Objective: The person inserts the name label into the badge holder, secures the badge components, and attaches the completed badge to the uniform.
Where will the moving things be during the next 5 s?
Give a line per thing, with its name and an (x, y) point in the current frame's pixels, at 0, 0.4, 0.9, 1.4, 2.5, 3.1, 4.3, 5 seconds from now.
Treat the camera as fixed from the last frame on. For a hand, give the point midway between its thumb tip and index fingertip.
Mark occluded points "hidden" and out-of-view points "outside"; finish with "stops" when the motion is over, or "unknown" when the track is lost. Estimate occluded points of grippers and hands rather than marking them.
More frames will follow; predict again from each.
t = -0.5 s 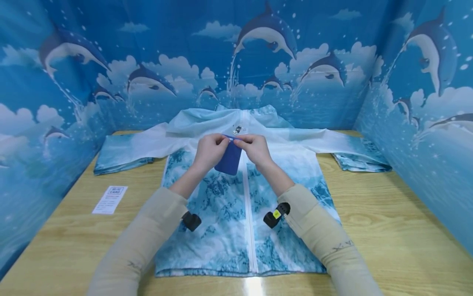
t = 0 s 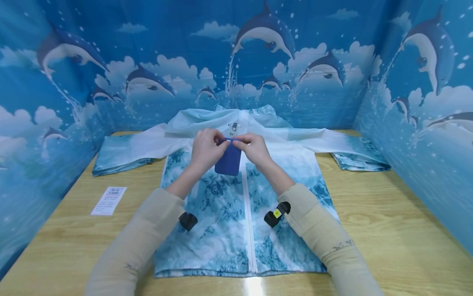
metal badge clip with clear strap: (234, 129) (231, 132) (224, 136) (221, 134) (196, 154) (193, 182) (191, 196) (191, 196)
blue badge holder back plate: (228, 158) (228, 159) (225, 165) (224, 167) (234, 182) (233, 194) (234, 197) (234, 198)
blue badge holder window frame: (228, 158) (228, 159) (225, 165) (224, 167) (234, 182) (233, 194) (234, 197) (234, 198)
left hand: (226, 141) (222, 134) (226, 139) (223, 140) (198, 161) (193, 187) (197, 185) (228, 184)
right hand: (233, 140) (231, 141) (227, 146) (227, 149) (235, 164) (234, 175) (232, 178) (229, 178)

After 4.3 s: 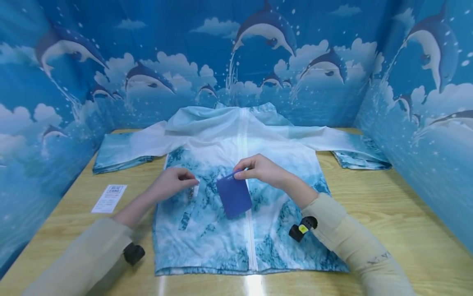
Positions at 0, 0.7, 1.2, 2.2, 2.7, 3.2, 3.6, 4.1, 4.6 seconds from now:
blue badge holder back plate: (234, 196) (235, 196) (234, 194) (227, 174) (229, 171) (233, 167) (236, 162) stops
blue badge holder window frame: (234, 196) (235, 196) (234, 194) (227, 174) (229, 171) (233, 167) (236, 162) stops
left hand: (197, 183) (228, 182) (224, 182) (213, 166) (214, 165) (215, 168) (218, 163) stops
right hand: (233, 176) (229, 176) (230, 179) (242, 177) (244, 170) (249, 160) (252, 157) stops

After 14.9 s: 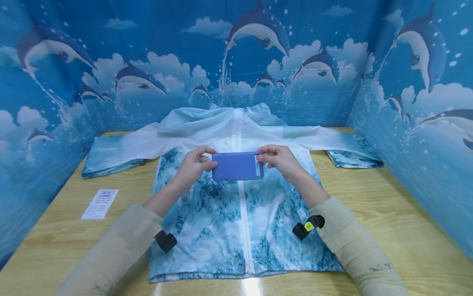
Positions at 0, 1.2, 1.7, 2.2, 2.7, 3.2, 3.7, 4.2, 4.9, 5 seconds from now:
blue badge holder back plate: (234, 166) (234, 166) (235, 167) (234, 168) (233, 170) (233, 169) (233, 170) (231, 170) (224, 170) (224, 170)
blue badge holder window frame: (241, 166) (242, 165) (243, 166) (242, 167) (244, 168) (245, 168) (245, 169) (245, 169) (250, 169) (250, 169)
left hand: (216, 158) (217, 158) (217, 160) (216, 160) (215, 161) (216, 160) (216, 160) (214, 161) (208, 161) (207, 161)

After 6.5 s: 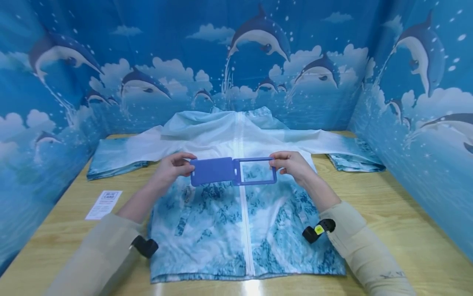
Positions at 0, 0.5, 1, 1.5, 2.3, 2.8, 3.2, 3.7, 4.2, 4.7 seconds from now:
blue badge holder back plate: (212, 171) (196, 170) (180, 170) (170, 176) (172, 179) stops
left hand: (194, 162) (178, 161) (163, 161) (154, 167) (155, 169) (139, 167) (119, 175) (104, 193) (108, 196) (110, 195)

